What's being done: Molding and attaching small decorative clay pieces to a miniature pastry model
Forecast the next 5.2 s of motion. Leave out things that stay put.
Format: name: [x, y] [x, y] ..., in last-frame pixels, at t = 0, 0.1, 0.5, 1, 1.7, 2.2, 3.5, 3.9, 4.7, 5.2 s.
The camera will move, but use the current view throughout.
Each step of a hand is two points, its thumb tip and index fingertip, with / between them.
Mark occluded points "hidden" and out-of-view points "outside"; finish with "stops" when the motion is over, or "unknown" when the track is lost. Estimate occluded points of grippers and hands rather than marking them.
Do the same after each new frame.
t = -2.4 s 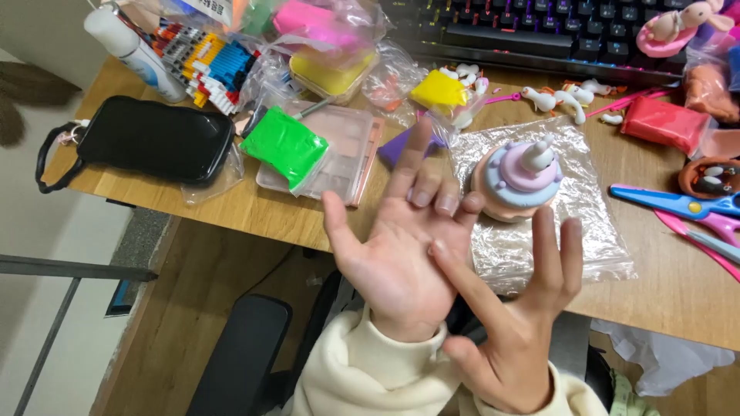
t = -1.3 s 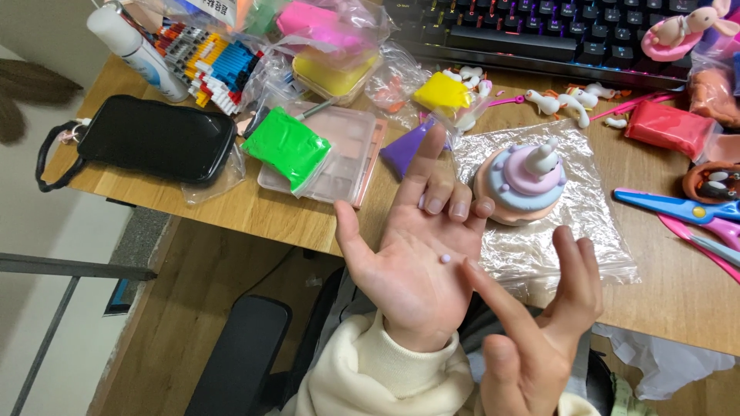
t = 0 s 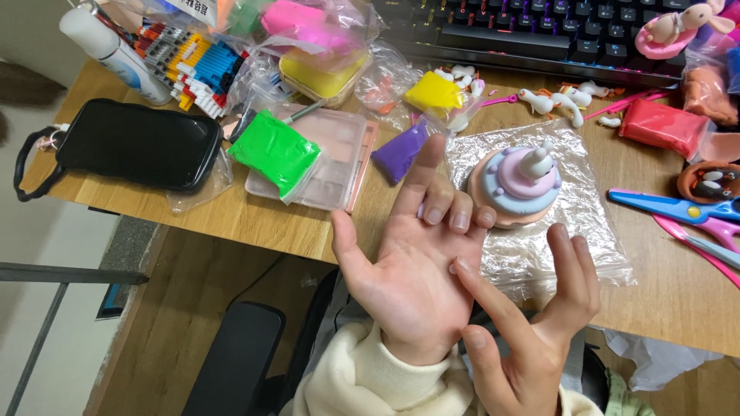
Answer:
small lavender clay ball: [452, 268] [454, 269] [455, 268] [458, 267] [525, 222] [529, 220] [523, 211] stops
lavender clay scrap: hidden [422, 212] [422, 211] [427, 212] [414, 215] [407, 217] stops
clear plastic bag mat: [539, 215] [539, 215] [539, 215] [539, 215] [539, 215] [530, 206] stops
left hand: [333, 211]/[438, 140] [335, 210]/[438, 142] [334, 213]/[441, 144] [334, 226]/[446, 151] [474, 214]/[456, 154] [494, 252]/[453, 195] [500, 249]/[449, 196] stops
right hand: [477, 333]/[465, 271] [484, 332]/[472, 266] [472, 283]/[487, 269] [462, 270]/[478, 259] [525, 220]/[551, 218] [530, 217]/[555, 217] [526, 211]/[554, 205] [524, 212]/[551, 208] [525, 212]/[559, 206] [526, 212]/[551, 213]

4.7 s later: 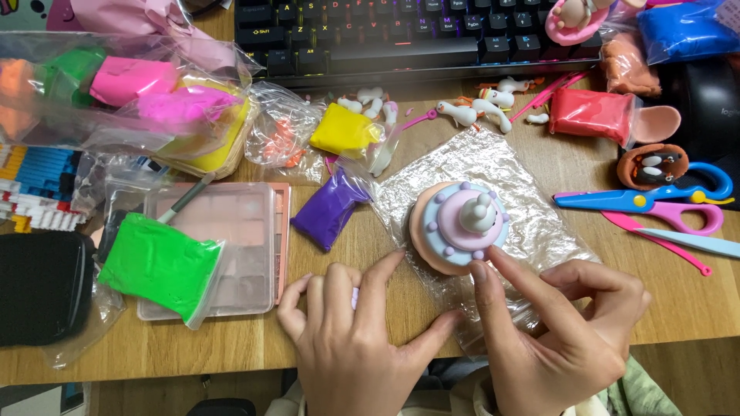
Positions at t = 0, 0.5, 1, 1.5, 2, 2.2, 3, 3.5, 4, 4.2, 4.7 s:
lavender clay scrap: [355, 298] [355, 297] [358, 292] [419, 358] outside outside [521, 390] [528, 390] hidden hidden hidden
clear plastic bag mat: [483, 237] [486, 237] [490, 235] [495, 261] stops
left hand: [463, 303]/[394, 256] [464, 302]/[395, 257] [464, 299]/[399, 253] [417, 307]/[373, 230] outside/[565, 357] outside/[588, 375] outside/[528, 385] outside/[529, 397] [533, 415]/[546, 396] outside/[548, 395] [531, 407]/[535, 397]
right hand: [480, 249]/[514, 242] [481, 253]/[508, 252] [484, 263]/[513, 255] [548, 376]/[537, 357] outside [554, 414]/[560, 397] [527, 383]/[527, 366] [524, 385]/[515, 365] [533, 386]/[508, 373] [527, 381]/[509, 366] [517, 377]/[501, 363]

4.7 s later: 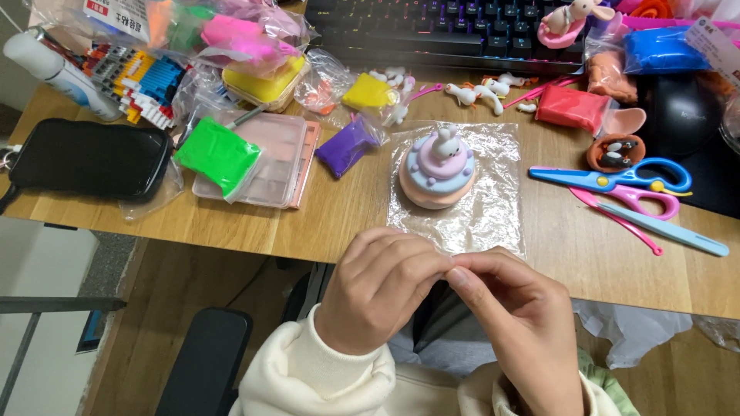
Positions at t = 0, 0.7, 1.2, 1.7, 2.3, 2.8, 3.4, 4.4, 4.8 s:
lavender clay scrap: hidden [364, 221] [371, 200] [376, 206] [365, 217] [355, 220] hidden hidden hidden
left hand: [445, 264]/[450, 256] [362, 226]/[369, 213] [350, 193]/[364, 196] [361, 189]/[365, 210] [337, 182]/[349, 228] [336, 184]/[338, 225] [301, 170]/[325, 193] [289, 180]/[323, 191] [289, 181]/[328, 191]
right hand: [453, 276]/[445, 268] [432, 281]/[434, 276] [418, 279]/[427, 278] [399, 272]/[407, 263] [398, 314]/[384, 264] [366, 353]/[368, 265] [364, 329]/[371, 248] [360, 299]/[368, 239] [372, 263]/[365, 235]

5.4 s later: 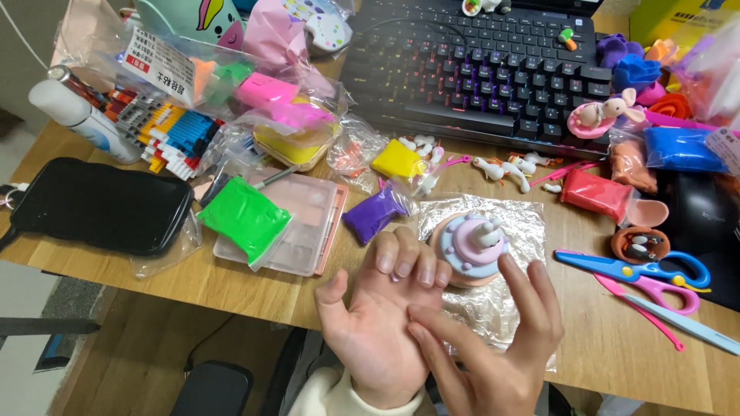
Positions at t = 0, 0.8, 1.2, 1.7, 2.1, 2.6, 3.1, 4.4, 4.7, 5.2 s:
small lavender clay ball: hidden hidden hidden [398, 293] [400, 320] [410, 360] [469, 355] [419, 336] [427, 326] hidden
lavender clay scrap: [394, 277] [379, 262] [391, 256] [385, 244] [382, 269] [399, 313] [417, 330] [422, 322] hidden hidden
left hand: [340, 271]/[383, 279] [322, 257]/[371, 260] [332, 251]/[387, 252] [329, 241]/[378, 237] [328, 259]/[371, 267] [331, 307]/[392, 313] [443, 346]/[454, 341] [404, 301]/[424, 307] [401, 305]/[425, 313] [391, 290]/[421, 313]
right hand: [418, 323]/[418, 319] [387, 414]/[395, 318] [398, 409]/[409, 303] [395, 386]/[411, 289] outside/[436, 321] [420, 358]/[429, 353] [481, 360]/[473, 356] [435, 340]/[443, 334] [438, 326]/[450, 326] [429, 341]/[463, 344]

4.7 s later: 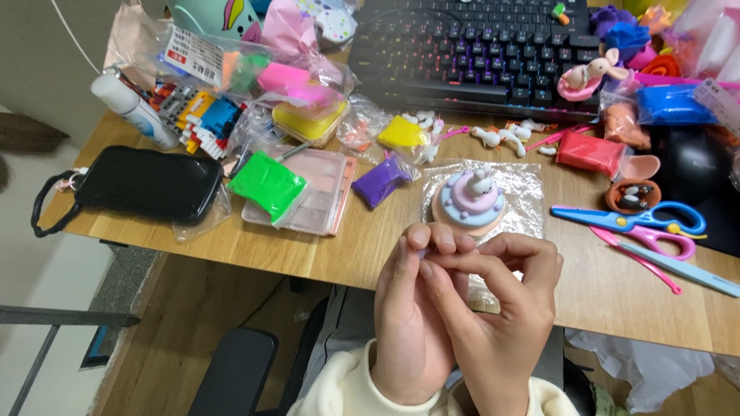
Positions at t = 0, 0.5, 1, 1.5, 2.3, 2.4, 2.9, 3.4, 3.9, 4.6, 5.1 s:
small lavender clay ball: [422, 254] hidden hidden hidden hidden hidden hidden hidden hidden [430, 287] hidden
left hand: [399, 236]/[420, 242] [391, 225]/[417, 245] [435, 232]/[429, 277] [441, 237]/[482, 262] [443, 203]/[433, 160] [434, 205]/[426, 169] [314, 217]/[379, 195] [294, 231]/[368, 196] [296, 240]/[374, 204] [321, 237]/[402, 208] [318, 234]/[398, 209]
right hand: [433, 256]/[443, 254] [425, 268]/[453, 266] [453, 255]/[463, 240] [515, 289]/[498, 264] [460, 282]/[450, 264] [459, 284]/[441, 258] [421, 350]/[425, 268] [397, 362]/[396, 283] [405, 359]/[423, 280] [418, 363]/[436, 280] [403, 397]/[412, 300]

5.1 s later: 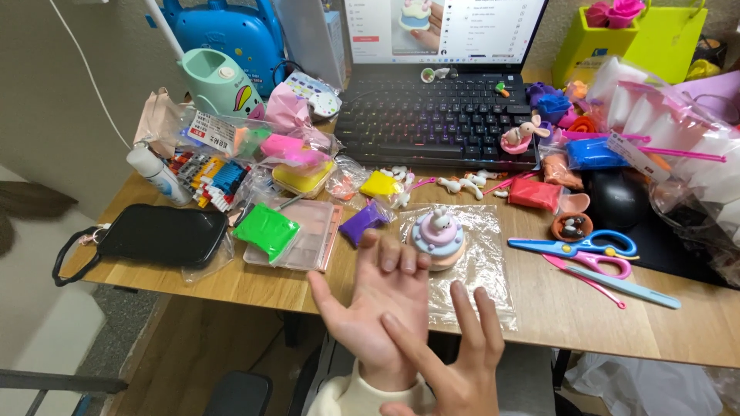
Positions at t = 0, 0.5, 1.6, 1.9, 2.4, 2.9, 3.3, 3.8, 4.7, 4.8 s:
small lavender clay ball: hidden hidden hidden hidden [396, 313] [397, 314] [397, 315] [397, 316] [400, 320] [406, 326]
left hand: [309, 271]/[373, 246] [314, 269]/[382, 248] [318, 272]/[378, 252] [318, 272]/[378, 254] [318, 270]/[376, 256] [321, 269]/[376, 257] [322, 268]/[372, 258] [328, 269]/[376, 258] [320, 289]/[377, 266] [317, 292]/[376, 268]
right hand: [382, 406]/[389, 323] [416, 330]/[400, 310] [389, 390]/[392, 312] [387, 404]/[389, 319] [416, 387]/[405, 307] [412, 378]/[400, 308] [408, 396]/[404, 317] [452, 359]/[429, 310] [423, 340]/[417, 316] [421, 340]/[415, 315]

